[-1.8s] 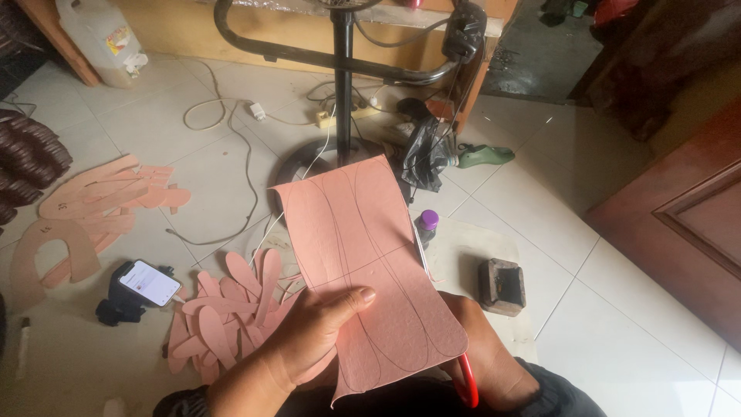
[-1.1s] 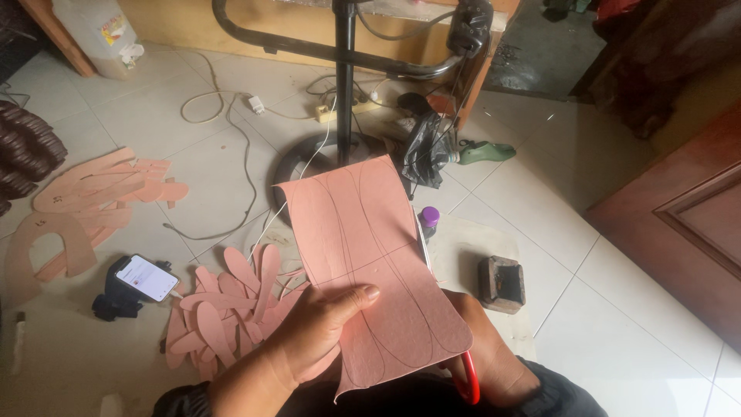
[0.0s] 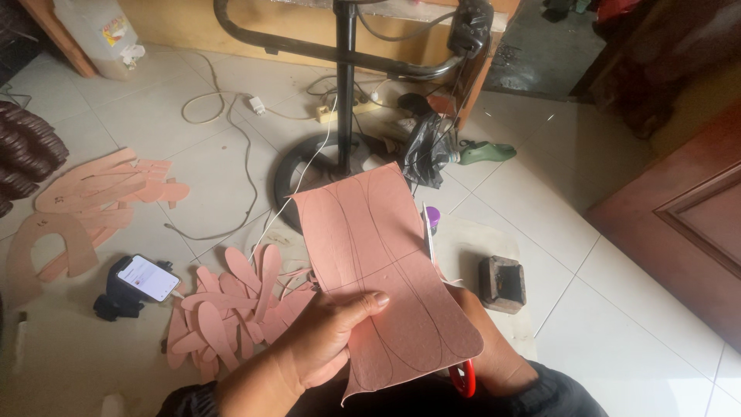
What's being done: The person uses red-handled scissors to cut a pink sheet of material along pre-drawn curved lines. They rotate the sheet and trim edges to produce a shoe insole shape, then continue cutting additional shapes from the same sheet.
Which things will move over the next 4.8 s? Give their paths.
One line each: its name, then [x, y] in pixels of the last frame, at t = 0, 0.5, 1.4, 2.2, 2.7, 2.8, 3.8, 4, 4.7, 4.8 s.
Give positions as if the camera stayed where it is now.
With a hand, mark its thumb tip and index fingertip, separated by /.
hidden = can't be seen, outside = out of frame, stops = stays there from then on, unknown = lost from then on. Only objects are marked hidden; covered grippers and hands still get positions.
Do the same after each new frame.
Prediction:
pink sheet with drawn curved outlines: [380, 271] [378, 270] [387, 280] [391, 288] [390, 286] [390, 285] [376, 328] [367, 326] [368, 330] [374, 330]
red-handled scissors: [441, 290] [439, 283] [441, 271] [439, 259] [436, 259] [438, 260] [467, 272] [453, 286] [438, 291] [440, 291]
left hand: [377, 295]/[392, 299] [379, 293]/[397, 294] [388, 304]/[405, 311] [390, 313]/[409, 316] [390, 306]/[409, 309] [391, 308]/[410, 313] [356, 282]/[353, 286] [345, 274]/[343, 272] [350, 279]/[346, 279] [352, 281]/[348, 279]
right hand: [413, 331]/[410, 307] [419, 323]/[417, 325] [419, 318]/[423, 307] [416, 322]/[419, 299] [417, 317]/[419, 302] [420, 314]/[424, 304] [444, 293]/[442, 299] [437, 312]/[435, 301] [433, 323]/[436, 324] [442, 324]/[440, 329]

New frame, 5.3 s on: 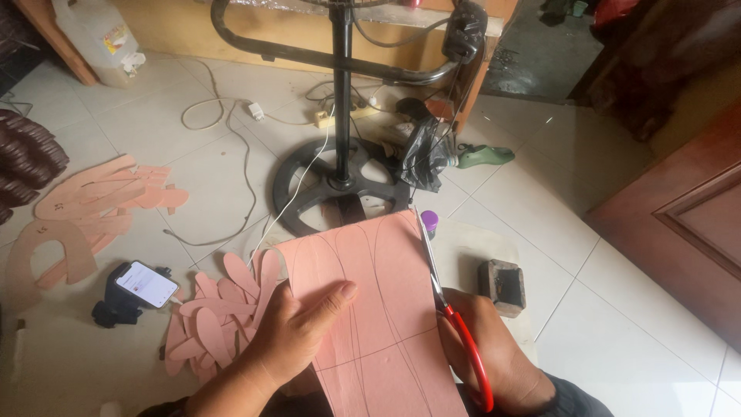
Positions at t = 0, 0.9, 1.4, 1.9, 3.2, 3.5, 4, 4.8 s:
pink sheet with drawn curved outlines: [375, 341] [368, 354] [365, 362] [358, 363] [344, 383] [367, 394] [353, 224] [286, 225]
red-handled scissors: [440, 295] [442, 302] [442, 304] [444, 307] [450, 311] [437, 281] [470, 243] [407, 299]
left hand: [350, 292]/[351, 290] [351, 303]/[355, 300] [353, 314]/[358, 310] [349, 312]/[354, 307] [341, 333]/[351, 311] [375, 339]/[375, 293] [388, 291]/[404, 280] [365, 255]/[368, 253]
right hand: [435, 320]/[440, 337] [432, 327]/[434, 339] [430, 327]/[429, 329] [430, 324]/[445, 341] [442, 332]/[458, 336] [438, 315]/[422, 307] [433, 285]/[423, 270] [387, 337]/[392, 325]

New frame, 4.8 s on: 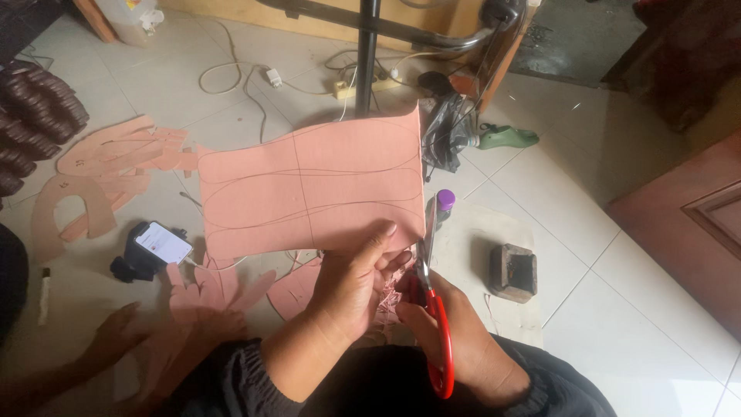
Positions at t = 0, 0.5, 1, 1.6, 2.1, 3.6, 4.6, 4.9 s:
pink sheet with drawn curved outlines: [308, 190] [303, 199] [300, 199] [303, 194] [298, 188] [330, 175] [353, 178] [352, 175]
red-handled scissors: [424, 273] [426, 270] [425, 268] [428, 275] [432, 278] [445, 287] [440, 293] [442, 294]
left hand: [387, 226]/[389, 225] [390, 230]/[389, 233] [387, 228]/[386, 219] [383, 233]/[391, 232] [381, 232]/[389, 230] [393, 243]/[406, 245] [399, 263]/[408, 260] [398, 263]/[406, 257]
right hand: [402, 309]/[407, 298] [405, 299]/[406, 289] [412, 298]/[413, 302] [414, 308]/[414, 302] [422, 305]/[423, 305] [436, 311]/[441, 311] [428, 320]/[429, 313] [433, 322]/[442, 326]

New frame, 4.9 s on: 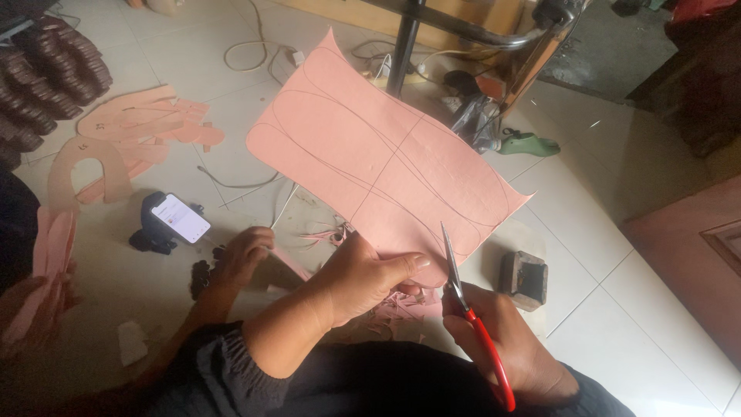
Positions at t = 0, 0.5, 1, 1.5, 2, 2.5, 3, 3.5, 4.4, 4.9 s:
pink sheet with drawn curved outlines: [383, 167] [381, 168] [395, 177] [395, 170] [338, 124] [384, 129] [406, 140] [414, 141] [426, 165] [422, 169]
red-handled scissors: [461, 297] [460, 298] [455, 301] [453, 288] [431, 289] [440, 287] [437, 296] [436, 294] [435, 284] [428, 288]
left hand: [422, 261]/[428, 256] [420, 260]/[424, 250] [420, 273]/[429, 262] [419, 262]/[428, 248] [366, 191]/[367, 182] [382, 212]/[380, 196] [382, 218]/[376, 204] [378, 217]/[373, 199] [406, 252]/[407, 245] [395, 226]/[396, 223]
right hand: [450, 324]/[458, 328] [454, 323]/[459, 326] [447, 323]/[455, 336] [450, 318]/[453, 328] [421, 307]/[431, 335] [438, 314]/[441, 345] [435, 316]/[448, 352] [444, 316]/[448, 359] [429, 306]/[414, 324] [422, 314]/[408, 318]

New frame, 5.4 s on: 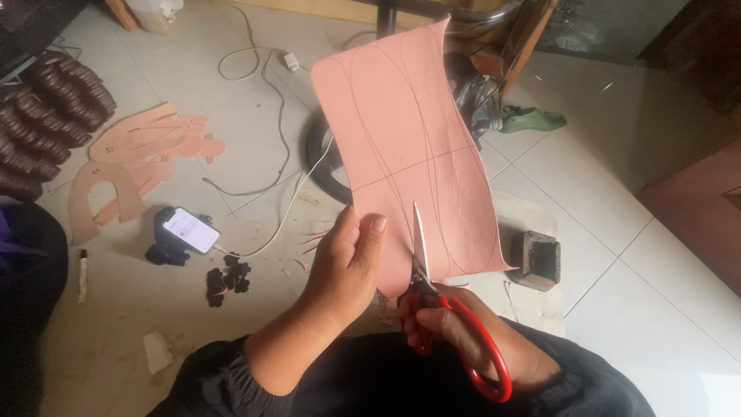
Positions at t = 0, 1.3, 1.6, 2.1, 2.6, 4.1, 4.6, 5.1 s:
pink sheet with drawn curved outlines: [408, 164] [400, 163] [408, 164] [426, 177] [429, 179] [413, 169] [427, 178] [366, 153]
red-handled scissors: [424, 285] [436, 280] [424, 272] [421, 279] [421, 279] [422, 275] [412, 282] [409, 307]
left hand: [381, 220]/[382, 223] [386, 222]/[382, 230] [387, 217]/[379, 225] [392, 227]/[389, 227] [387, 216]/[394, 224] [384, 204]/[390, 207] [393, 210]/[379, 225] [340, 177]/[341, 176]
right hand: [423, 311]/[403, 319] [430, 303]/[436, 328] [425, 303]/[420, 336] [420, 308]/[411, 326] [414, 310]/[414, 325] [417, 305]/[426, 331] [408, 309]/[389, 336] [405, 328]/[405, 361]

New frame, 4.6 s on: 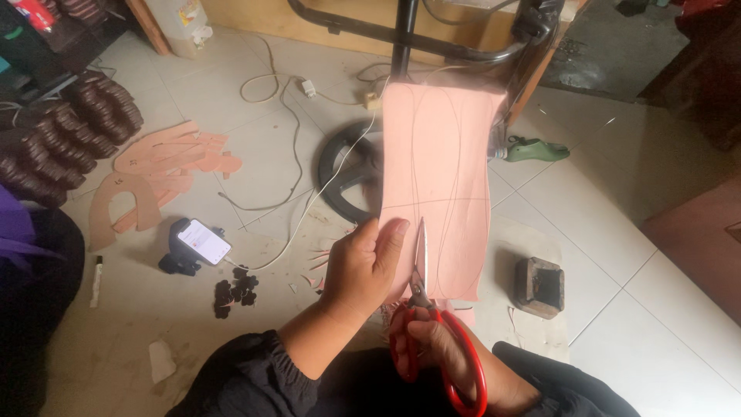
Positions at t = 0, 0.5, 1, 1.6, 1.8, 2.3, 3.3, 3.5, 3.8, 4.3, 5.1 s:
pink sheet with drawn curved outlines: [435, 198] [379, 174] [394, 187] [423, 214] [431, 220] [398, 188] stops
red-handled scissors: [419, 295] [415, 320] [486, 246] [506, 196] [520, 199] [439, 269] [406, 271] [405, 274] [406, 271] [414, 274] [414, 277]
left hand: [403, 226]/[389, 241] [355, 194]/[355, 194] [370, 203]/[367, 223] [389, 228]/[388, 244] [393, 229]/[397, 242] [347, 191]/[342, 206] [370, 211]/[360, 216] [370, 212]/[369, 214] [371, 215]/[366, 219] [381, 223]/[371, 233] [377, 221]/[370, 231]
right hand: [415, 321]/[395, 346] [411, 339]/[410, 373] [468, 264]/[464, 288] [470, 229]/[467, 229] [480, 232]/[485, 228] [435, 286]/[430, 316] [422, 279]/[393, 314] [412, 284]/[393, 315] [419, 281]/[401, 321] [420, 278]/[413, 331] [412, 284]/[418, 332]

